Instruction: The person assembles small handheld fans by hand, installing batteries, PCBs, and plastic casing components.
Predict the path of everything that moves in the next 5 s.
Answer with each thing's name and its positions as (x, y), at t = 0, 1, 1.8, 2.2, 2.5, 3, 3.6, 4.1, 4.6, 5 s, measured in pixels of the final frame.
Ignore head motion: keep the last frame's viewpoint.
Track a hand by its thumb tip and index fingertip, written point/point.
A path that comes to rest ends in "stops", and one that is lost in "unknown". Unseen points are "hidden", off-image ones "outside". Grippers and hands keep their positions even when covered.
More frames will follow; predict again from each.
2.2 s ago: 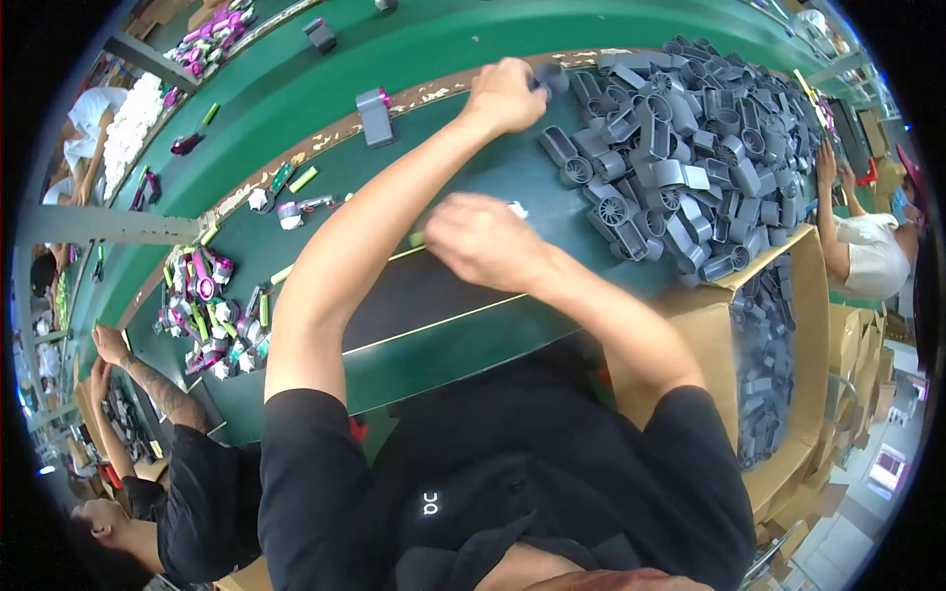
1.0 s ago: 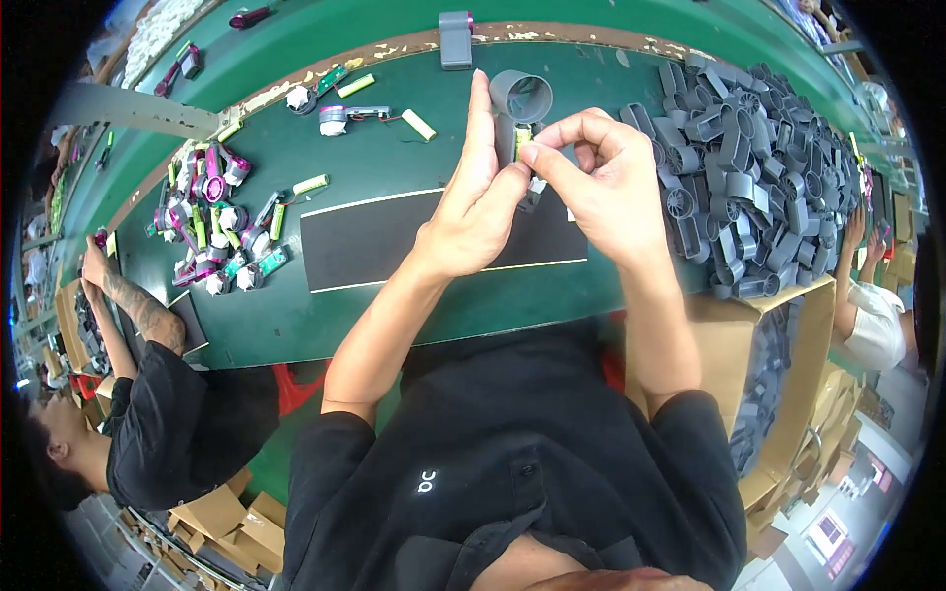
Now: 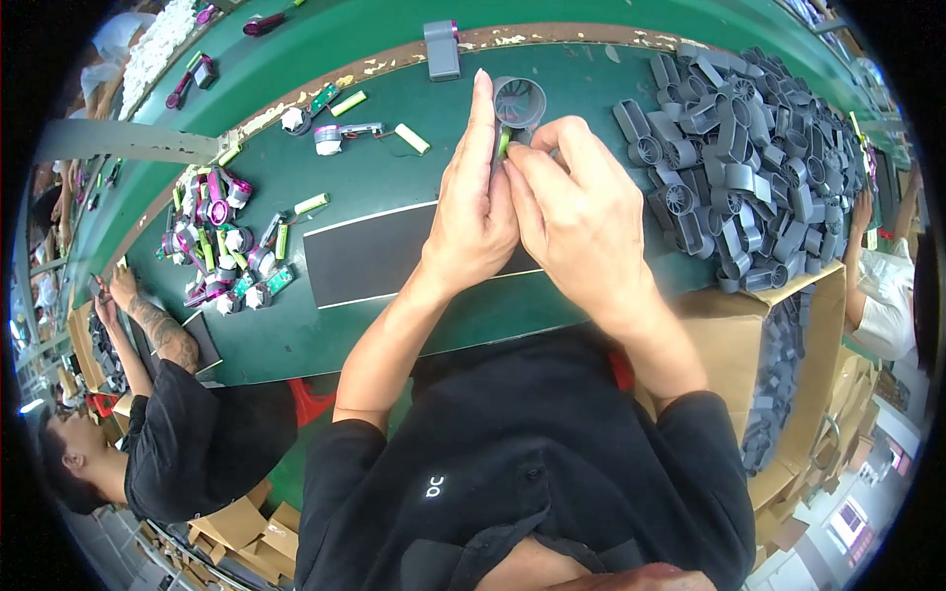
gray plastic fan casing: (513, 123) (520, 147) (515, 208) (522, 211) (523, 213) (528, 214) (518, 201) stops
fan motor, PCB and battery assembly: (506, 154) (521, 208) (492, 270) (525, 280) (532, 286) (547, 282) (540, 276) (533, 270) (532, 264) (538, 260)
black adhesive foam pad: hidden hidden (569, 239) (569, 239) (560, 234) (528, 237) (517, 224) (512, 219) (505, 212) (499, 207)
left hand: (504, 161)/(483, 78) (506, 186)/(501, 106) (498, 232)/(515, 166) (510, 238)/(513, 171) (505, 245)/(508, 178) (511, 254)/(507, 174) (511, 243)/(497, 169) (505, 234)/(489, 166) (506, 230)/(492, 168) (504, 223)/(497, 163)
right hand: (523, 175)/(521, 153) (555, 204)/(522, 176) (583, 244)/(574, 221) (590, 242)/(589, 232) (570, 237)/(576, 227) (538, 240)/(544, 241) (523, 223)/(529, 219) (518, 217)/(520, 213) (521, 215)/(526, 211) (505, 213)/(507, 183)

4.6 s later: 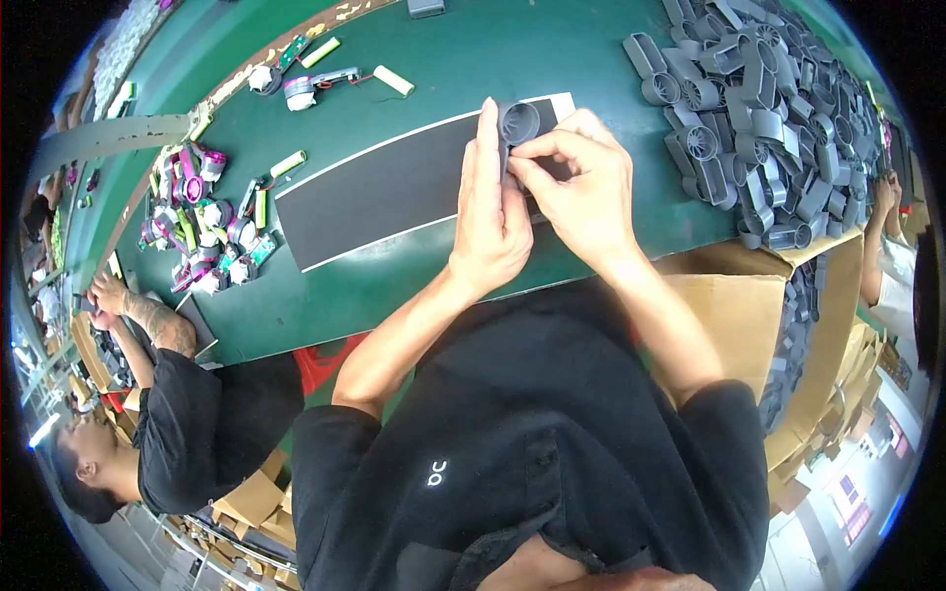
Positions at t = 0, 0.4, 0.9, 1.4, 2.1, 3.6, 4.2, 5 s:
gray plastic fan casing: (513, 140) (514, 140) (487, 118) (475, 107) (501, 106) (516, 115) (528, 115) (588, 155)
fan motor, PCB and battery assembly: (537, 211) (543, 207) (502, 203) (510, 211) (536, 164) (560, 129) (566, 114) (597, 186)
black adhesive foam pad: (503, 154) (495, 148) (484, 138) (476, 131) (505, 136) hidden hidden hidden
left hand: (504, 174)/(485, 105) (502, 167)/(489, 98) (484, 168)/(462, 67) (469, 190)/(441, 59) (493, 180)/(466, 63) (505, 160)/(493, 73) (539, 161)/(510, 61) (579, 204)/(558, 134)
right hand: (521, 157)/(527, 152) (502, 156)/(504, 121) (555, 207)/(543, 116) (543, 237)/(535, 192) (547, 172)/(569, 102) (560, 108)/(574, 69) (553, 110)/(573, 64) (646, 59)/(592, 92)

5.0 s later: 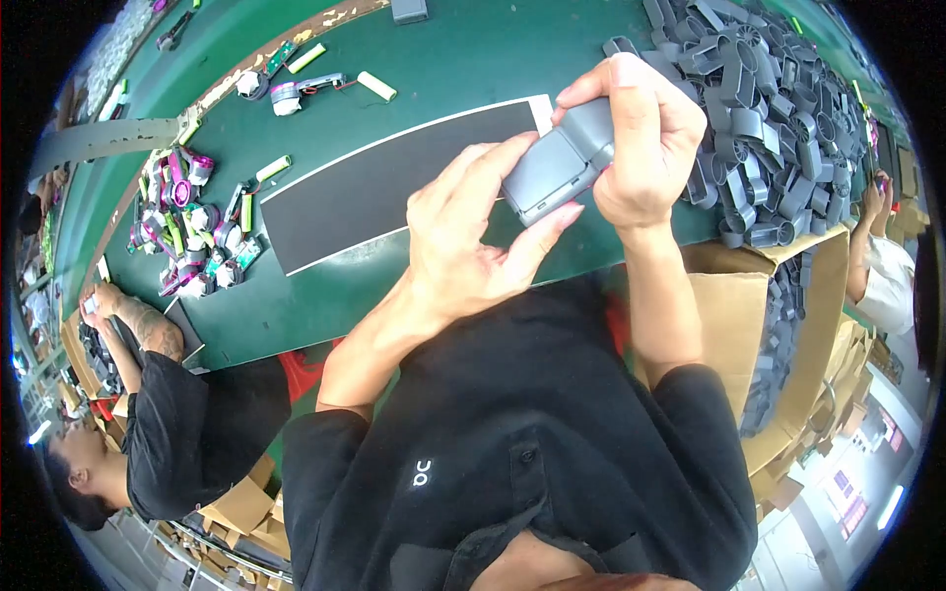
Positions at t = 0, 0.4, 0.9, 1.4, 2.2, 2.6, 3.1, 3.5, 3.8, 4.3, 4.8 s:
gray plastic fan casing: (565, 157) (559, 144) (526, 148) (394, 60) (172, 74) outside outside hidden hidden hidden hidden
fan motor, PCB and battery assembly: (573, 186) (577, 167) (544, 155) (363, 61) (152, 82) outside outside hidden hidden hidden hidden
fan motor, PCB and battery assembly: (269, 71) (269, 71) (269, 71) (269, 71) (269, 71) (269, 71) (269, 71) (269, 71) (270, 71) (246, 62) (397, 109)
left hand: (557, 205)/(536, 137) (560, 203)/(538, 129) (540, 182)/(530, 136) (351, 88)/(409, 57) (148, 87)/(167, 67) outside outside (250, 95)/(236, 71) (274, 96)/(255, 77) (260, 84)/(238, 61) (440, 174)/(441, 148)
right hand: (619, 62)/(568, 96) (604, 56)/(567, 89) (550, 54)/(532, 82) (522, 504)/(500, 502) (628, 497)/(585, 558) (502, 84)/(473, 71) (496, 87)/(467, 75) (487, 86)/(455, 78) (444, 97)/(415, 94) (416, 103)/(402, 94) (412, 135)/(400, 108)

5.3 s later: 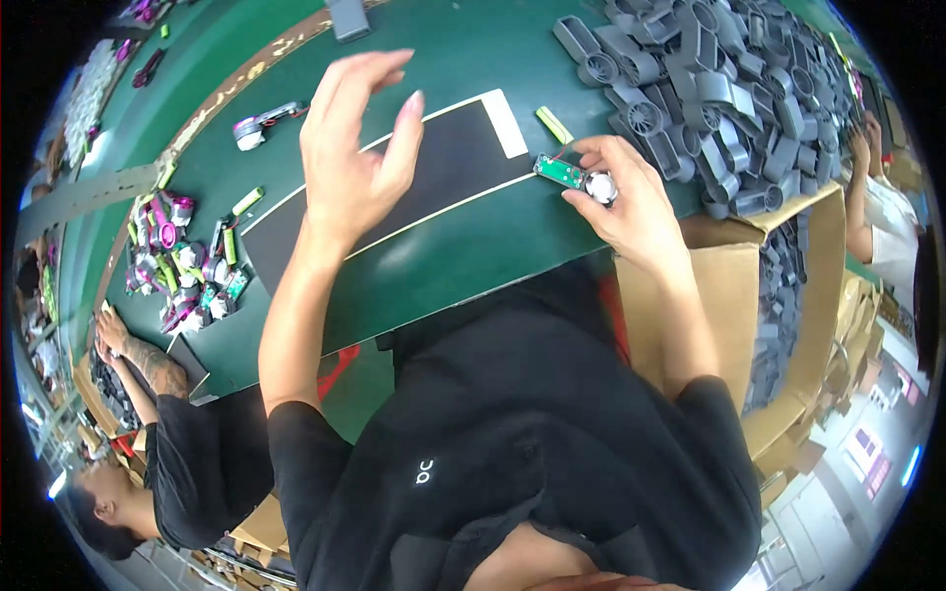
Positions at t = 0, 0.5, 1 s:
gray plastic fan casing: (585, 49) (591, 54) (469, 49)
left hand: (412, 98)/(410, 57) (580, 37)/(611, 13) (478, 73)/(451, 27)
right hand: (573, 194)/(574, 149) (601, 204)/(608, 163) (600, 194)/(592, 159)

